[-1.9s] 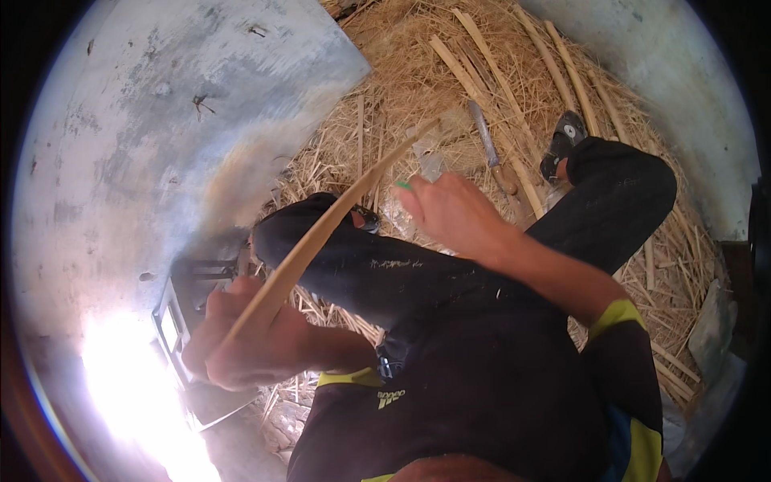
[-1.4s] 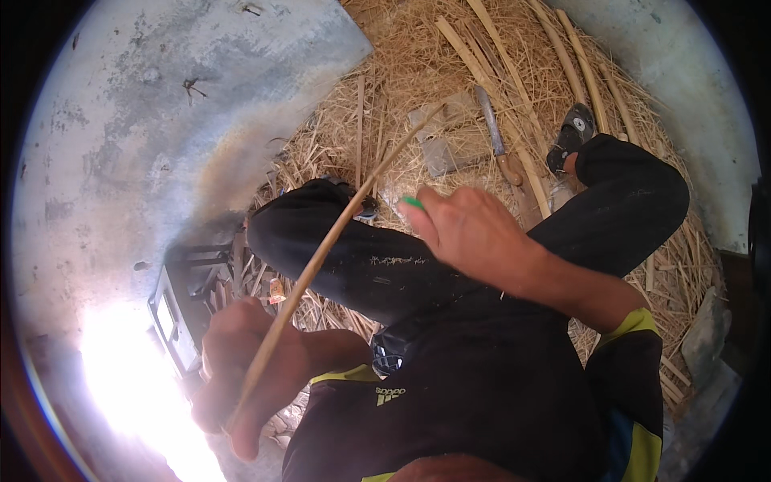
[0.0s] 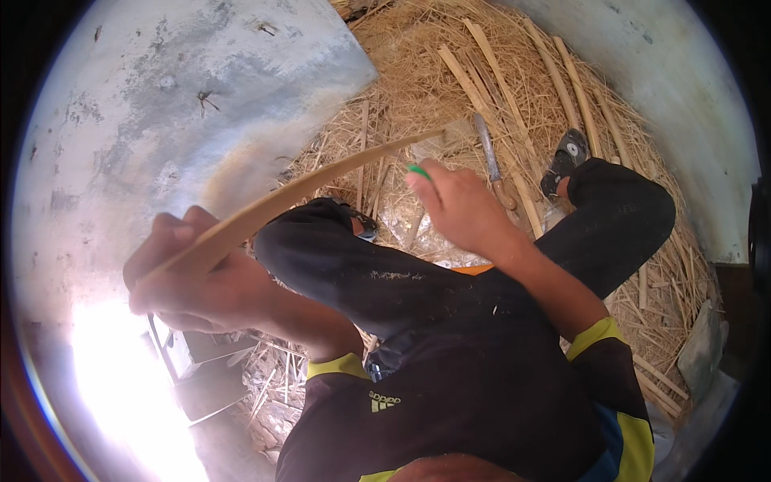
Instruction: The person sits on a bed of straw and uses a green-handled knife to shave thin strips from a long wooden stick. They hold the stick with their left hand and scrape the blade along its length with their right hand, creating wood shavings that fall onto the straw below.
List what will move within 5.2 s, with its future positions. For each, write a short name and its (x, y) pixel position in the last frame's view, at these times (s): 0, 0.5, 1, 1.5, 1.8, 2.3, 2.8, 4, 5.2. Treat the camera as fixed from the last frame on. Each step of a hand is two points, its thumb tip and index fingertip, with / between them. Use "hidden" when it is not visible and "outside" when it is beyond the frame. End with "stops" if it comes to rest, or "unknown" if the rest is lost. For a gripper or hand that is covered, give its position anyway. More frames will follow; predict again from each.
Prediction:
long thin wooden stick: (319, 178) (338, 149) (337, 166) (344, 178) (339, 182) (347, 166) (365, 158) (323, 204) (341, 187)
green-handled knife: (411, 167) (366, 169) (384, 182) (374, 191) (400, 184) (415, 166) (426, 157) (425, 187) (389, 187)
left hand: (151, 289)/(171, 241) (120, 316)/(186, 246) (147, 355)/(204, 268) (155, 355)/(214, 263) (156, 353)/(215, 256) (133, 342)/(196, 249) (137, 344)/(207, 261) (179, 372)/(233, 270) (161, 311)/(198, 275)
right hand: (414, 178)/(427, 181) (378, 182)/(395, 175) (380, 210)/(403, 204) (382, 205)/(406, 200) (400, 194)/(418, 187) (404, 176)/(420, 176) (420, 175)/(429, 173) (422, 200)/(434, 198) (381, 208)/(394, 204)

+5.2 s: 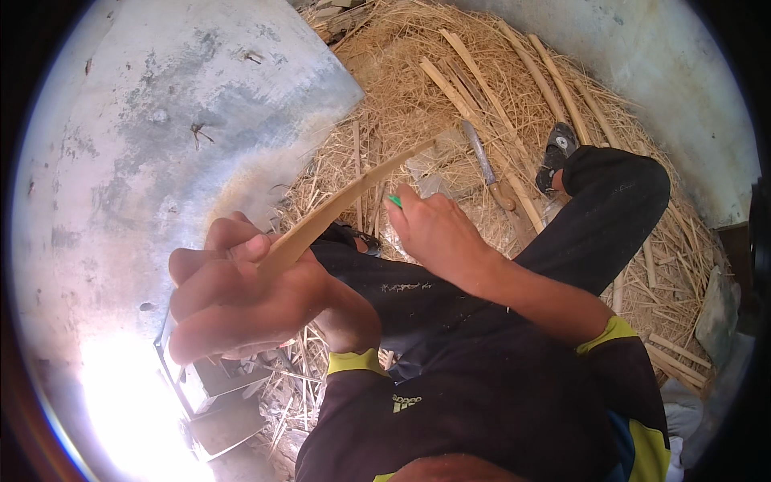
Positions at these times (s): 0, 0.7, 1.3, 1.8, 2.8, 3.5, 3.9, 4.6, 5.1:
long thin wooden stick: (352, 192) (353, 196) (350, 213) (358, 212) (365, 261) (364, 269) (377, 255) (367, 235) (359, 252)
green-handled knife: (392, 198) (425, 176) (362, 234) (381, 225) (458, 203) (407, 230) (394, 266) (422, 201) (388, 294)
left hand: (178, 327)/(215, 289) (194, 374)/(222, 278) (212, 398)/(221, 315) (227, 388)/(234, 337) (283, 389)/(257, 415) (265, 441)/(295, 386) (283, 454)/(309, 399) (252, 436)/(286, 396) (269, 440)/(302, 398)
right hand: (386, 218)/(398, 214) (434, 193)/(443, 194) (374, 250)/(392, 241) (399, 230)/(407, 222) (453, 209)/(462, 206) (407, 259)/(428, 257) (405, 258)/(424, 259) (417, 212)/(432, 220) (404, 299)/(412, 282)

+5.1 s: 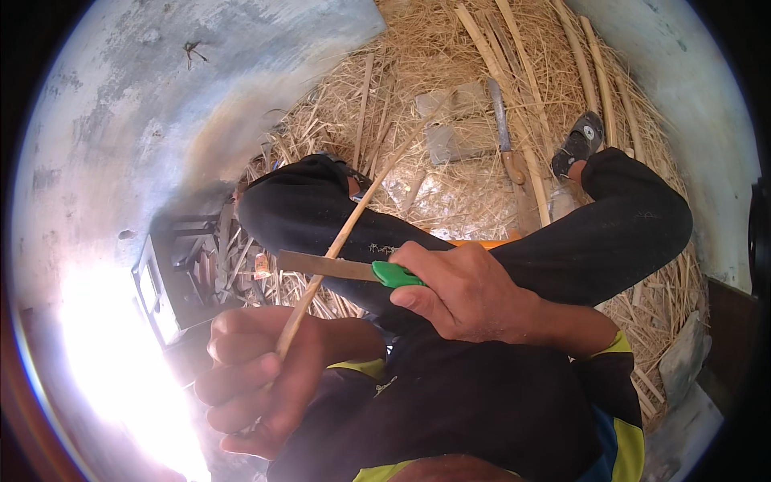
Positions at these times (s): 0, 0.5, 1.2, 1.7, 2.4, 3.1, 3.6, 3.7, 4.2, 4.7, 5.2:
long thin wooden stick: (349, 225) (358, 221) (351, 184) (309, 233) (304, 248) (300, 278) (315, 268) (324, 266) (325, 258) (339, 238) (345, 227)
green-handled knife: (376, 272) (400, 202) (425, 128) (315, 227) (309, 247) (323, 265) (382, 226) (340, 258) (355, 219) (361, 213) (361, 219)
left hand: (232, 446)/(267, 398) (220, 433)/(258, 389) (178, 393)/(196, 351) (156, 390)/(199, 342) (171, 392)/(216, 342) (188, 389)/(222, 336) (181, 402)/(224, 340) (183, 406)/(227, 341) (179, 404)/(226, 336) (180, 391)/(220, 340) (173, 404)/(231, 353)
right hand: (395, 284)/(406, 261) (414, 208)/(431, 209) (432, 138)/(447, 146) (338, 250)/(352, 229) (339, 270)/(360, 249) (351, 301)/(377, 277) (389, 257)/(413, 238) (370, 291)/(393, 268) (369, 254)/(393, 237) (386, 232)/(406, 218) (384, 235)/(402, 223)

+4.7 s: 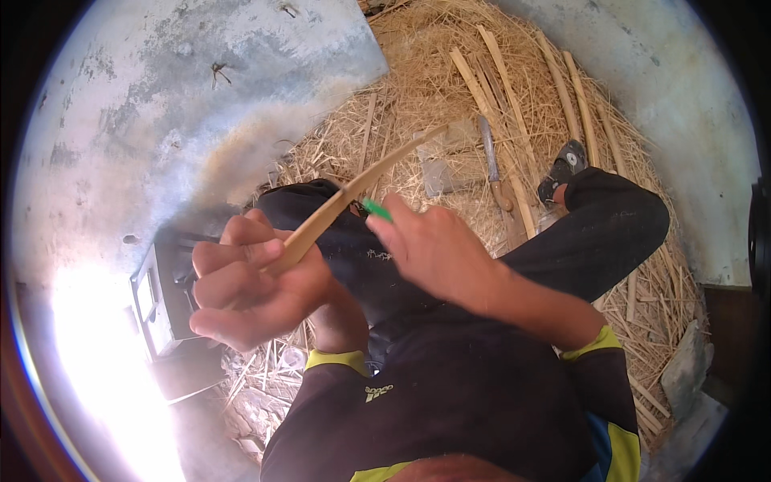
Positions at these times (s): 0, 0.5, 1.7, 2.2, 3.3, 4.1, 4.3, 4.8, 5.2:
long thin wooden stick: (353, 190) (358, 186) (365, 179) (362, 185) (347, 214) (351, 178) (358, 180) (373, 183) (369, 183)
green-handled knife: (365, 204) (365, 210) (378, 198) (359, 233) (439, 176) (387, 209) (354, 250) (369, 239) (396, 196)
left hand: (189, 309)/(241, 269) (181, 313)/(248, 282) (192, 326)/(254, 290) (208, 338)/(259, 304) (206, 315)/(262, 283) (210, 352)/(275, 291) (250, 346)/(285, 298) (247, 341)/(295, 286) (218, 350)/(273, 303)
right hand: (386, 218)/(402, 212) (384, 222)/(399, 217) (396, 209)/(410, 207) (380, 250)/(395, 238) (450, 205)/(459, 195) (393, 225)/(412, 221) (373, 266)/(398, 254) (398, 245)/(412, 241) (396, 238)/(414, 232)

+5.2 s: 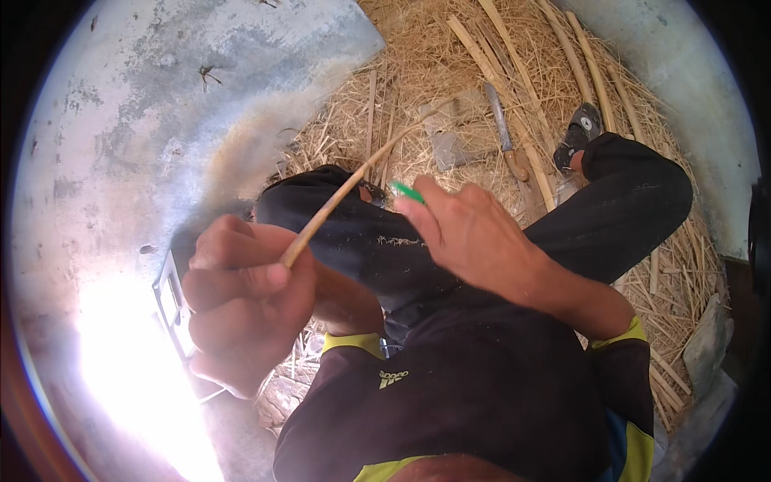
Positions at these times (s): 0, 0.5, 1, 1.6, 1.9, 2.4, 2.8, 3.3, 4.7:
long thin wooden stick: (349, 184) (336, 209) (340, 188) (348, 188) (361, 175) (362, 196) (349, 208) (349, 205) (365, 204)
green-handled knife: (394, 186) (356, 205) (343, 204) (356, 197) (377, 184) (353, 200) (458, 160) (388, 199) (398, 170)
left hand: (215, 370)/(266, 318) (234, 286)/(232, 305) (171, 319)/(237, 258) (181, 312)/(244, 278) (184, 288)/(226, 279) (190, 330)/(255, 285) (203, 335)/(264, 286) (227, 313)/(256, 286) (203, 333)/(252, 286)
right hand: (397, 231)/(416, 221) (382, 225)/(404, 213) (367, 237)/(390, 222) (383, 214)/(405, 202) (385, 200)/(405, 189) (377, 222)/(401, 213) (457, 178)/(469, 174) (399, 207)/(423, 202) (415, 191)/(432, 179)

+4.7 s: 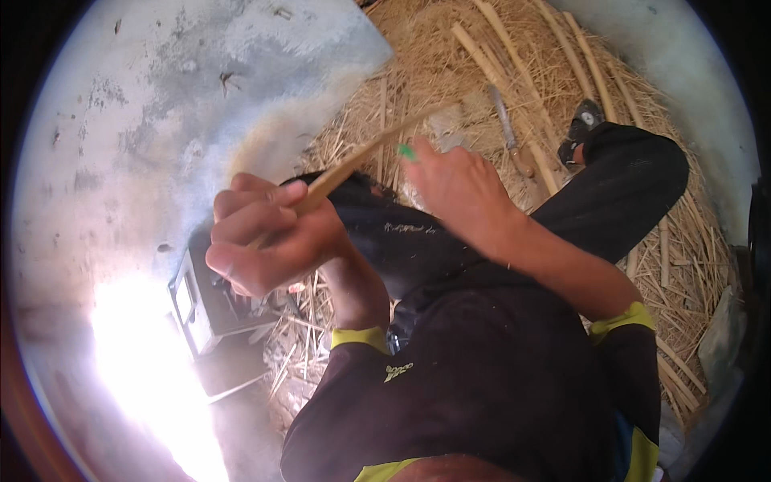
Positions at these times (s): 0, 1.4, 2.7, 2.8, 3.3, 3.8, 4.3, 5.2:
long thin wooden stick: (366, 152) (369, 141) (364, 126) (366, 125) (357, 132) (386, 123) (347, 149) (334, 147)
green-handled knife: (402, 149) (370, 177) (384, 181) (409, 158) (387, 171) (380, 164) (458, 149) (381, 182)
left hand: (216, 254)/(266, 222) (272, 186)/(280, 228) (265, 241)/(240, 214) (262, 241)/(237, 214) (237, 254)/(248, 214) (278, 193)/(328, 181) (202, 307)/(255, 269) (226, 308)/(273, 261)
right hand: (417, 167)/(433, 158) (398, 193)/(416, 186) (406, 180)/(423, 177) (406, 181)/(423, 176) (397, 192)/(415, 186) (406, 175)/(417, 169) (461, 153)/(469, 163) (396, 207)/(412, 192)

